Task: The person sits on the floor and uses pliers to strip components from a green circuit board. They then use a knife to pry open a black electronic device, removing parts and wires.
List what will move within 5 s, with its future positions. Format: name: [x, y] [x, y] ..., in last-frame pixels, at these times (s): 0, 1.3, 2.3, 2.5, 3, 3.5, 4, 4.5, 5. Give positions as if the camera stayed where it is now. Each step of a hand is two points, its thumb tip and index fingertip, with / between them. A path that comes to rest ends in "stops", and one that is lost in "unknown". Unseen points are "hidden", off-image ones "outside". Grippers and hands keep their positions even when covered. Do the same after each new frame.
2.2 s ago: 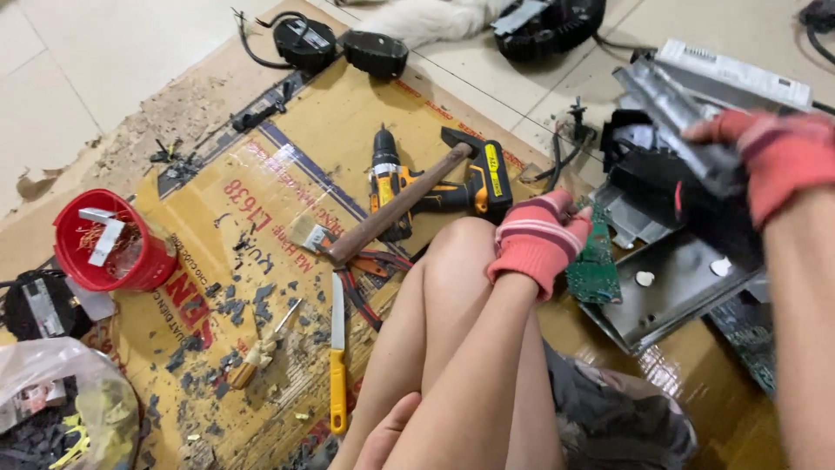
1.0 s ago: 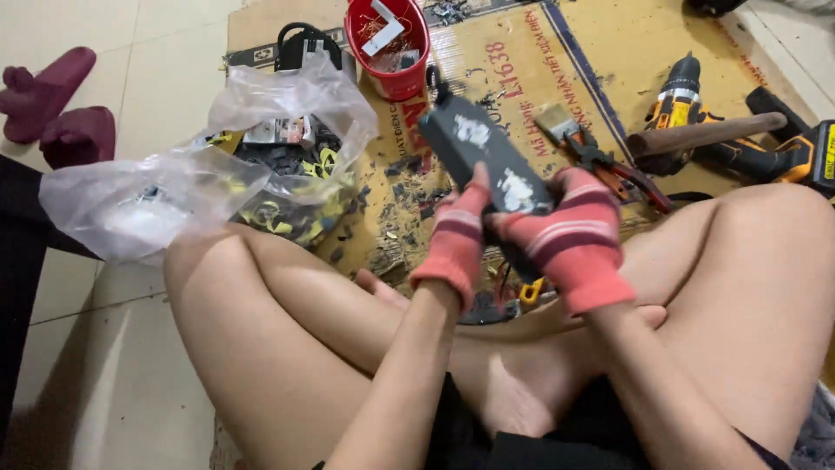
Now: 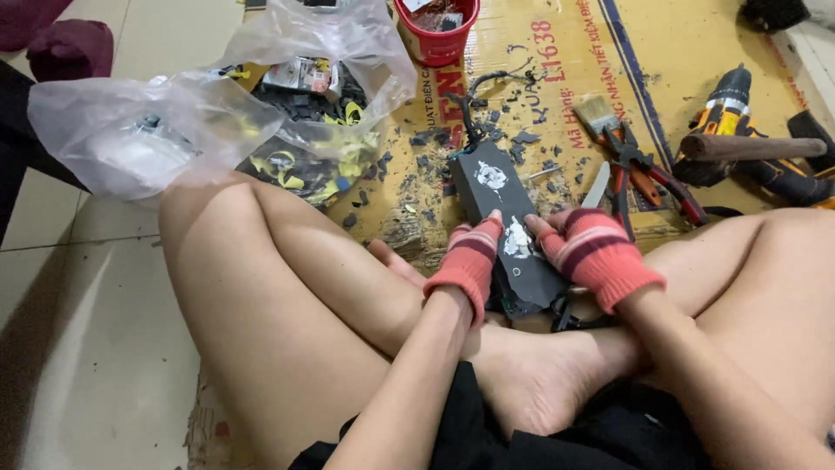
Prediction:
black power adapter with cable: [505, 225] [488, 204] [494, 205] [501, 192] [505, 197] [468, 152] [477, 174] [453, 192] [442, 188]
yellow-handled knife: [594, 196] [594, 196] [594, 196] [594, 196] [594, 196] [594, 196] [609, 209] [566, 264] [559, 209]
left hand: [491, 215]/[485, 226] [477, 205]/[484, 223] [499, 208]/[481, 192] [507, 207]/[489, 185] [518, 148]/[467, 175] [500, 153]/[454, 124] [460, 207]/[484, 137] [464, 218]/[487, 158] [459, 207]/[468, 148]
right hand: [529, 226]/[539, 245] [496, 202]/[500, 225] [565, 184]/[567, 189] [540, 185]/[546, 190] [500, 231]/[518, 223] [540, 209]/[546, 205] [560, 210]/[564, 211] [566, 249]/[551, 247] [559, 216]/[549, 202]

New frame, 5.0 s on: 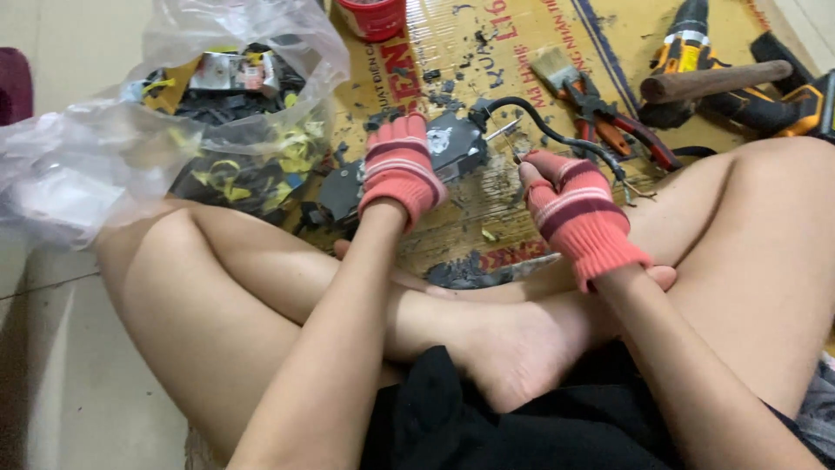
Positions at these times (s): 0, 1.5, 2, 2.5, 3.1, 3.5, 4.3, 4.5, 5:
yellow-handled knife: [524, 170] [474, 133] [492, 154] [490, 154] [475, 137] [469, 136] [483, 147] [484, 156] [478, 135]
left hand: [426, 183]/[426, 117] [438, 179]/[424, 118] [438, 182]/[423, 115] [437, 181]/[426, 117] [435, 180]/[426, 117] [437, 183]/[425, 120] [435, 185]/[424, 126] [434, 184]/[425, 129] [421, 183]/[425, 142]
right hand: [524, 177]/[515, 164] [478, 154]/[479, 131] [497, 155]/[503, 126] [490, 167]/[495, 121] [486, 157]/[481, 126] [480, 165]/[474, 141] [493, 162]/[501, 118] [495, 168]/[499, 120] [487, 148]/[488, 109]

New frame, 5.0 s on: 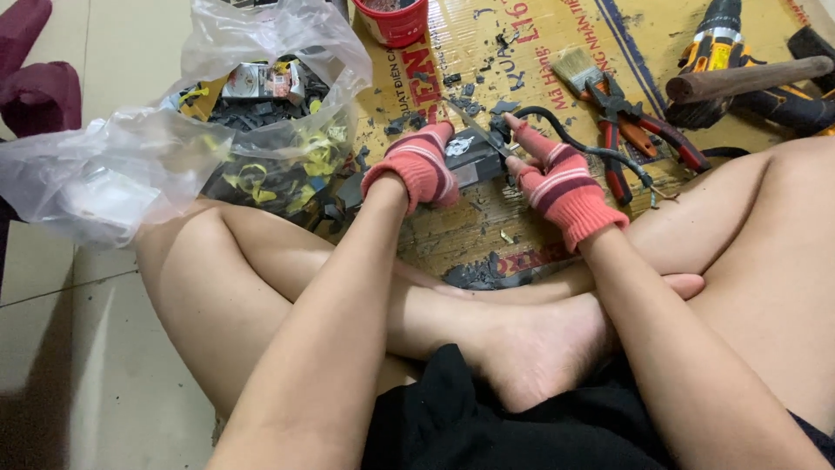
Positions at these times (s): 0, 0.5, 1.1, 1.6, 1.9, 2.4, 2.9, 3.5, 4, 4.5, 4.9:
yellow-handled knife: [498, 149] [499, 137] [562, 138] [511, 155] [497, 145] [479, 136] [491, 142] [505, 149] [483, 134] [508, 113] [511, 160]
left hand: [441, 197]/[445, 156] [459, 196]/[452, 140] [459, 192]/[438, 134] [449, 194]/[442, 134] [452, 193]/[438, 129] [458, 189]/[435, 128] [448, 190]/[438, 139] [458, 191]/[440, 129] [456, 190]/[438, 131] [450, 192]/[438, 136] [456, 191]/[445, 133]
right hand: [508, 162]/[509, 123] [508, 155]/[502, 123] [543, 148]/[542, 127] [516, 162]/[521, 109] [499, 150]/[498, 106] [506, 162]/[484, 132] [550, 87]/[542, 68] [509, 158]/[502, 119] [510, 161]/[496, 138] [534, 101]/[527, 86] [514, 169]/[511, 130]

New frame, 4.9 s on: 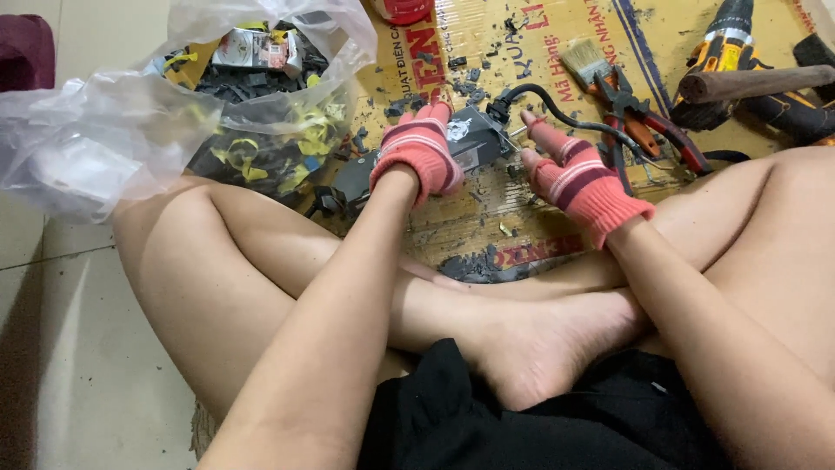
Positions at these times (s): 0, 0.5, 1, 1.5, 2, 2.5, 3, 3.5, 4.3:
yellow-handled knife: [514, 146] [513, 142] [509, 142] [505, 137] [502, 132] [485, 115] [476, 82] [521, 115] [577, 129]
left hand: [453, 177]/[445, 116] [452, 176]/[448, 123] [441, 185]/[443, 127] [455, 179]/[448, 124] [450, 176]/[441, 114] [451, 172]/[432, 115] [447, 158]/[431, 119] [448, 187]/[445, 120] [471, 188]/[441, 117]
right hand: [517, 156]/[516, 116] [526, 157]/[520, 117] [513, 152]/[511, 123] [512, 147]/[508, 113] [506, 138]/[498, 104] [488, 123]/[476, 89] [501, 57]/[490, 56] [511, 139]/[521, 126] [546, 149]/[578, 132]

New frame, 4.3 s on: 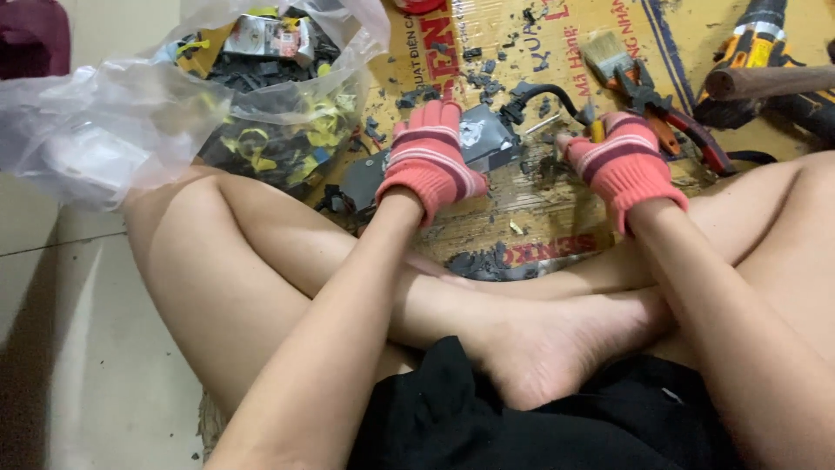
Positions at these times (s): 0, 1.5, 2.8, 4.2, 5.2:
black power adapter with cable: [428, 154] [436, 141] [431, 139] [424, 144] [428, 180]
yellow-handled knife: [594, 124] [530, 140] [491, 113] [541, 150] [567, 163]
left hand: [481, 183]/[452, 110] [456, 168]/[448, 108] [447, 165]/[440, 118] [472, 150]/[436, 96] [481, 184]/[482, 121]
right hand: [561, 145]/[594, 128] [536, 146]/[534, 148] [520, 130]/[508, 114] [548, 162]/[533, 168] [582, 160]/[562, 191]

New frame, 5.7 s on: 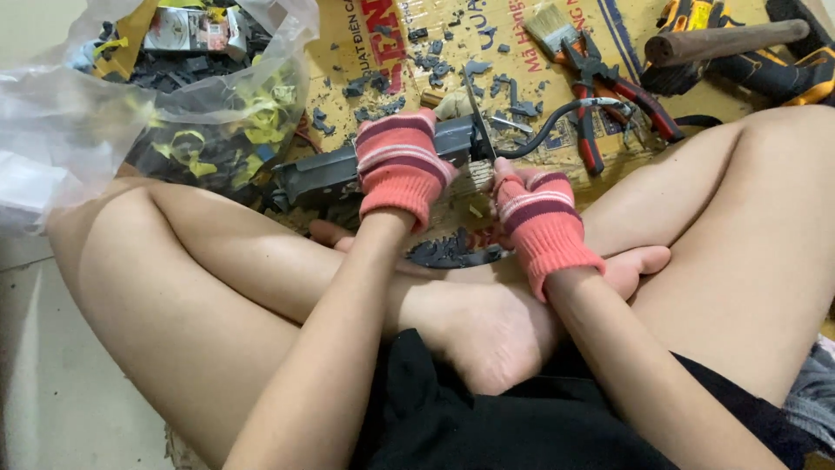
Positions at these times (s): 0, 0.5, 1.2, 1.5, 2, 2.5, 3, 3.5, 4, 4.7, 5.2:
black power adapter with cable: [378, 159] [370, 172] [371, 167] [375, 170] [374, 168] [374, 168] [371, 174] [365, 163] [360, 166] [368, 160] [382, 167]
yellow-handled knife: [489, 149] [486, 153] [485, 152] [479, 139] [486, 145] [482, 142] [467, 143] [455, 108] [457, 115] [488, 114] [504, 135]
left hand: [434, 169]/[424, 119] [427, 165]/[424, 126] [437, 168]/[423, 121] [431, 167]/[424, 123] [423, 172]/[424, 121] [426, 171]/[423, 121] [424, 174]/[421, 129] [417, 160]/[400, 130] [424, 159]/[404, 128] [431, 154]/[403, 126] [445, 209]/[406, 105]
right hand: [503, 161]/[493, 186] [502, 159]/[500, 186] [496, 166]/[501, 184] [476, 154]/[493, 167] [491, 152]/[496, 168] [499, 135]/[497, 165] [485, 160]/[489, 182] [459, 112]/[459, 96] [460, 113]/[442, 100] [491, 110]/[480, 142] [479, 131]/[485, 165]

